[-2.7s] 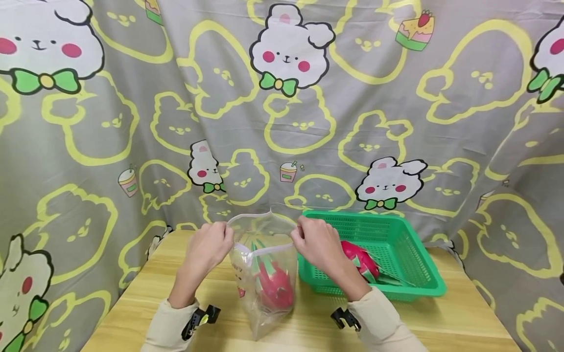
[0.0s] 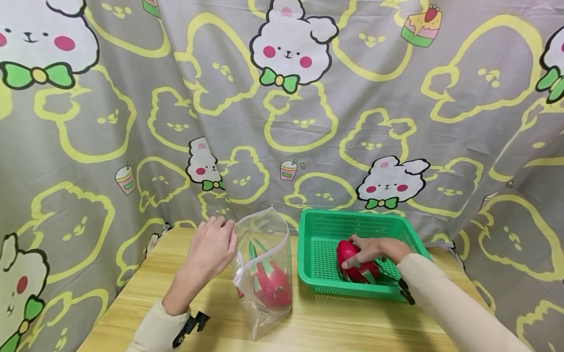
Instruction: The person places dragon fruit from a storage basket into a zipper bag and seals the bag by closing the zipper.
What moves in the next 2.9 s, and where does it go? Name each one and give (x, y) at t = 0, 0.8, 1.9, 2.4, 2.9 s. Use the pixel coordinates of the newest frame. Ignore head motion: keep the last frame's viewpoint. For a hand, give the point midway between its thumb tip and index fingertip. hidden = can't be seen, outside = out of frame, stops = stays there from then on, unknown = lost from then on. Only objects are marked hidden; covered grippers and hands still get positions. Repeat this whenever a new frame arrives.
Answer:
red dragon fruit: (357, 261) (355, 261) (371, 230) (379, 224) (388, 226)
right hand: (349, 255) (351, 260) (367, 225) (382, 219) (398, 221)

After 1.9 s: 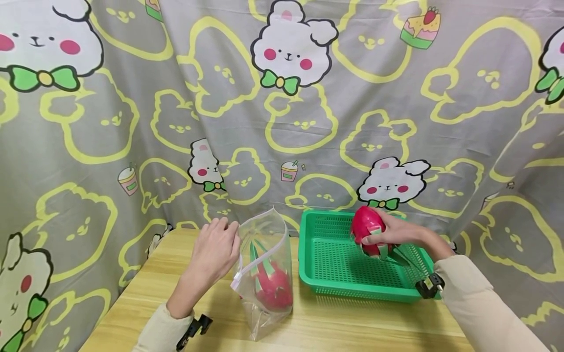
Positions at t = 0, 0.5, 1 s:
red dragon fruit: (371, 231) (379, 225) (388, 227)
right hand: (368, 226) (382, 220) (399, 222)

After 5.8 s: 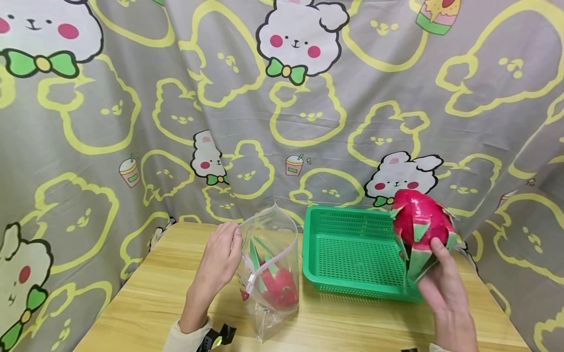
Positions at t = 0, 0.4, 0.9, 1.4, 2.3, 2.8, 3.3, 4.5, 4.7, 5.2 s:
red dragon fruit: (422, 226) (419, 225) (414, 224) (415, 226) (417, 227) (400, 229) (405, 225) (362, 214) (364, 205) (343, 197)

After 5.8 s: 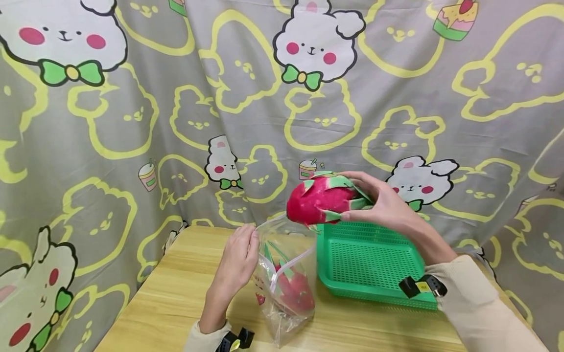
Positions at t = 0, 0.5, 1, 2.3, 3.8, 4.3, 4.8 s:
clear plastic zipper bag: (285, 278) (286, 282) (285, 284) (284, 283) (281, 288) stops
red dragon fruit: (323, 200) (296, 220) (280, 245) (275, 280) (269, 293) stops
right hand: (342, 195) (307, 210) (289, 232) (281, 267) (290, 260) (304, 230) (306, 232)

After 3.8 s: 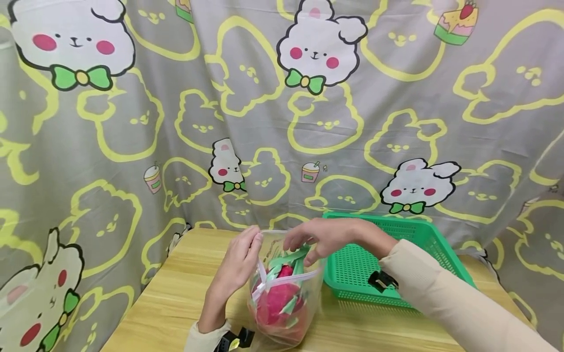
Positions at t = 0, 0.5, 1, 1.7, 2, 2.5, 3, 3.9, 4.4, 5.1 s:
clear plastic zipper bag: (285, 288) (286, 287) (283, 288) (285, 288) (282, 290) (285, 286) (284, 280) (278, 276) stops
left hand: (259, 244) (259, 244) (261, 247) (265, 257) (262, 274) (253, 267) (243, 253) (245, 244) stops
right hand: (294, 261) (308, 231) (309, 233) (320, 230) (321, 230) (330, 238) (330, 239) (327, 244) stops

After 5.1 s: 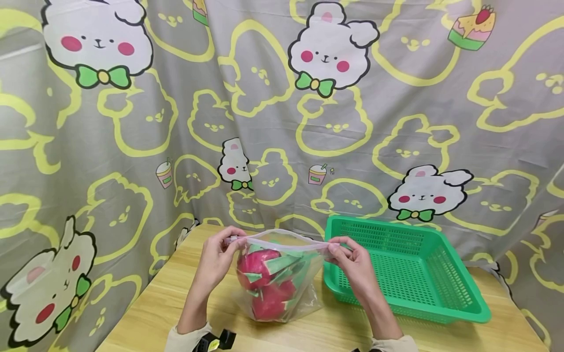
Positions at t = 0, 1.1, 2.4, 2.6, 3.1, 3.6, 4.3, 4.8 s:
left hand: (245, 240) (250, 244) (245, 243) (245, 241) (234, 244) (242, 251) (240, 246) (241, 246)
right hand: (329, 247) (328, 252) (296, 250) (298, 251) (292, 248) (292, 248) (293, 255) (297, 252)

